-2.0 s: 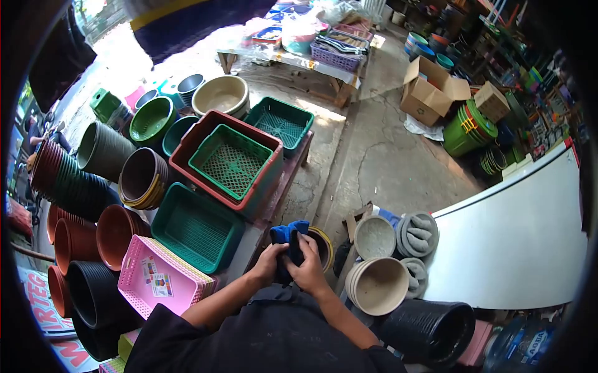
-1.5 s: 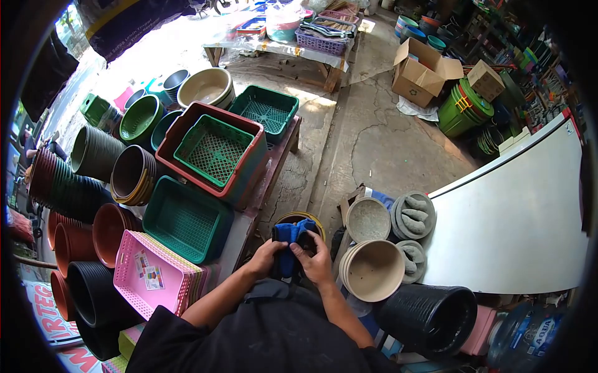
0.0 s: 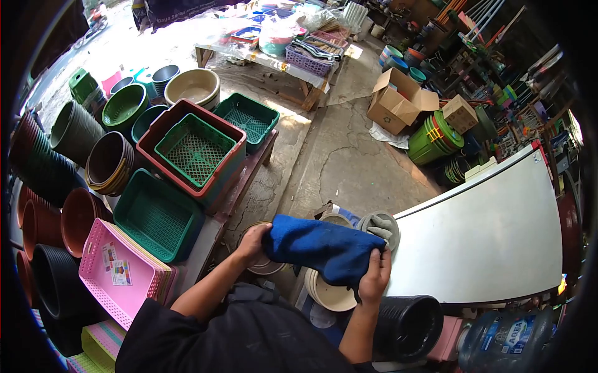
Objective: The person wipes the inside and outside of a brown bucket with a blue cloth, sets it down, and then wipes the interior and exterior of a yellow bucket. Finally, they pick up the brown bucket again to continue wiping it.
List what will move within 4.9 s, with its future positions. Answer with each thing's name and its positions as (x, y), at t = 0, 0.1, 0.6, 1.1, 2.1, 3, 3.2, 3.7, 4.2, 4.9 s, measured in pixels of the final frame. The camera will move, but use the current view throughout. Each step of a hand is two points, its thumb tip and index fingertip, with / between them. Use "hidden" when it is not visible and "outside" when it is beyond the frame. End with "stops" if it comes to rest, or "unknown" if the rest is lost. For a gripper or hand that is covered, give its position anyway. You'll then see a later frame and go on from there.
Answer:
blue cloth: (322, 248) (322, 245) (317, 241) (320, 244) (291, 243) (280, 255) (276, 261) (279, 263) (290, 257) hidden
brown bucket with yellow handle: (266, 258) (266, 258) (266, 258) (266, 258) (266, 258) (264, 250) (264, 251) (264, 250) (267, 244) (265, 234)
left hand: (270, 221)/(280, 229) (272, 222)/(278, 229) (270, 216)/(269, 203) (274, 222)/(266, 201) (281, 247)/(286, 245) (243, 244)/(238, 238) (243, 241)/(238, 237) (243, 243)/(238, 239) (241, 240)/(244, 227) (239, 252)/(239, 225)
right hand: (376, 251)/(371, 240) (375, 251)/(372, 239) (379, 245)/(375, 241) (377, 247)/(370, 244) (290, 251)/(301, 236) (283, 257)/(295, 257) (281, 261)/(289, 265) (285, 262)/(286, 262) (298, 258)/(301, 255) (250, 253)/(252, 244)

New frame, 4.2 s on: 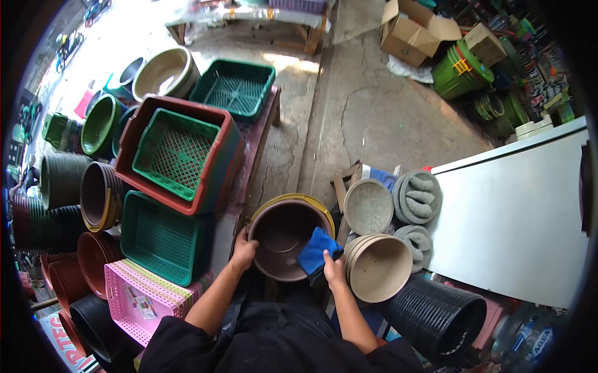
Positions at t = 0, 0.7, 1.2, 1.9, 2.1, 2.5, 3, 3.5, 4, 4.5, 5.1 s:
blue cloth: (319, 251) hidden hidden hidden hidden hidden hidden (321, 263) (318, 322) (332, 324) (310, 319)
brown bucket with yellow handle: (290, 240) (272, 276) (267, 290) (285, 290) (300, 292) (309, 288) (284, 290) (297, 289) (297, 269) (292, 320) (271, 327)
left hand: (257, 245)/(258, 227) (248, 292)/(239, 264) (239, 301)/(226, 268) (246, 289)/(246, 268) (262, 293)/(259, 270) (270, 294)/(263, 273) (246, 294)/(240, 271) (263, 293)/(256, 274) (264, 288)/(248, 265) (257, 321)/(225, 285) (241, 297)/(219, 275)
right hand: (327, 252)/(332, 246) (269, 260)/(271, 246) (262, 260)/(259, 248) (317, 255)/(320, 247) (276, 258)/(274, 256) (331, 234)/(303, 220) (314, 264)/(320, 240) (353, 250)/(320, 242) (307, 339)/(304, 320) (327, 331)/(314, 322) (302, 339)/(320, 313)

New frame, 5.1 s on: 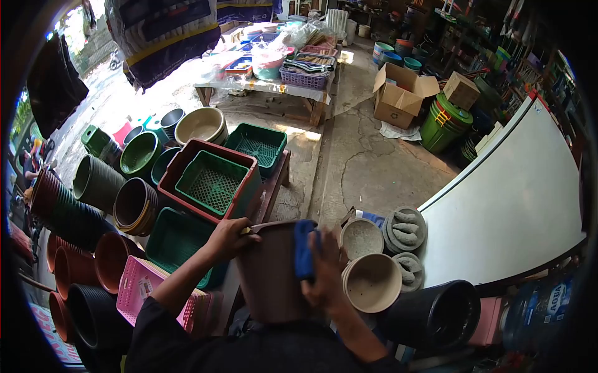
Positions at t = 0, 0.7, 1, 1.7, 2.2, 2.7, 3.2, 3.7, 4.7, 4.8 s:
blue cloth: (306, 248) (341, 207) (350, 233) (346, 214) (323, 240) (354, 217) (339, 242) (343, 247) (178, 222) (178, 222)
brown bucket with yellow handle: (278, 270) (301, 241) (315, 192) (316, 255) (313, 232) (299, 252) (284, 236) (248, 222) (114, 191) (114, 187)
left hand: (261, 244)/(248, 231) (246, 219)/(249, 214) (264, 198)/(275, 192) (276, 243)/(280, 241) (279, 235)/(287, 231) (252, 250)/(260, 241) (233, 239)/(246, 231) (213, 242)/(210, 227) (129, 205)/(125, 195) (130, 199)/(126, 192)
right hand: (300, 275)/(312, 237) (339, 222)/(327, 221) (337, 235)/(335, 217) (347, 213)/(337, 224) (302, 259)/(316, 229) (355, 217)/(339, 227) (336, 270)/(333, 242) (369, 246)/(352, 239) (181, 211)/(184, 212) (182, 212)/(187, 212)

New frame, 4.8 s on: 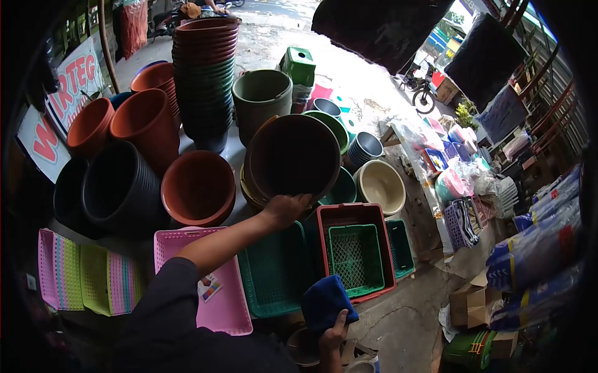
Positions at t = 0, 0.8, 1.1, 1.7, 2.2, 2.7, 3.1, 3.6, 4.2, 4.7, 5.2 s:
blue cloth: (327, 301) (327, 302) (327, 302) (339, 337) outside (299, 365) (301, 366) outside outside hidden hidden
brown bucket with yellow handle: (292, 160) (278, 174) stops
brown bucket with yellow handle: (305, 347) (305, 347) (305, 347) (305, 347) (305, 347) (308, 344) (306, 343) (313, 350) (353, 367) (368, 371) (383, 371)
left hand: (303, 209)/(307, 197) (290, 214)/(283, 204) (289, 215)/(281, 206) (302, 215)/(303, 196) (316, 347)/(318, 344) (304, 332)/(306, 323) (299, 329)/(299, 322) (308, 334)/(307, 329) (334, 364)/(347, 355) (342, 371)/(360, 363) (355, 371)/(374, 363)
right hand: (347, 310)/(340, 299) (348, 305)/(337, 301) (349, 306)/(336, 300) (360, 341)/(350, 332) outside/(323, 372) (304, 364)/(298, 363) (307, 365)/(302, 363) outside/(319, 372) outside (327, 357)/(332, 351) (342, 348)/(345, 340)

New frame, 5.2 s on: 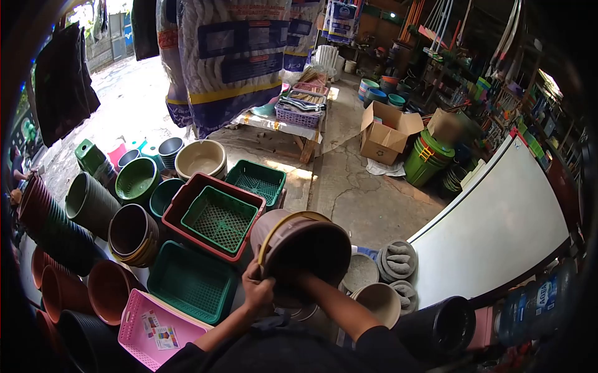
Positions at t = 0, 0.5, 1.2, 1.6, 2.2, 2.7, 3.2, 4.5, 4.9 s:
blue cloth: hidden hidden hidden hidden (283, 282) (351, 243) (308, 283) (340, 222) (352, 251)
brown bucket with yellow handle: (302, 256) (300, 263) (294, 259) (290, 247) (276, 242) (296, 274) (305, 258) (299, 260) (310, 221)
left hand: (271, 280)/(273, 260) (265, 281)/(267, 260) (266, 271)/(264, 259) (263, 257)/(260, 244) (253, 244)/(251, 233) (273, 273)/(272, 263) (282, 258)/(275, 256) (254, 224)/(260, 222) (256, 231)/(278, 232)
right hand: (276, 276)/(275, 269) (282, 282)/(282, 275) (302, 239)/(290, 234) (285, 287)/(283, 279) (281, 298)/(279, 279) (349, 258)/(349, 248) (313, 294)/(311, 274) (338, 236)/(330, 224) (335, 260)/(343, 245)

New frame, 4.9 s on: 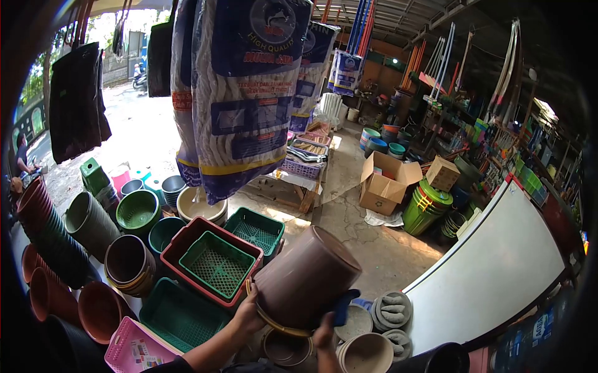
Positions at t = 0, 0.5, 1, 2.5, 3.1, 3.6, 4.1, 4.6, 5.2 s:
blue cloth: (344, 306) (307, 286) (329, 314) (346, 329) (254, 339) (242, 323) (238, 325) (252, 329) (311, 348)
brown bucket with yellow handle: (306, 278) (307, 324) (291, 300) (282, 314) (141, 298) (101, 246) (109, 253) (117, 255) (153, 258)
left hand: (254, 284)/(274, 286) (280, 311)/(282, 310) (254, 302)/(258, 300) (239, 313)/(243, 306) (171, 324)/(161, 315) (134, 267)/(130, 256) (141, 270)/(133, 267) (146, 276)/(139, 276) (216, 296)/(212, 288)
right hand: (327, 314)/(336, 300) (302, 303)/(303, 278) (313, 317)/(331, 308) (357, 325)/(344, 325) (259, 334)/(263, 336) (251, 312)/(246, 314) (244, 313)/(242, 320) (259, 319)/(255, 322) (322, 345)/(315, 344)

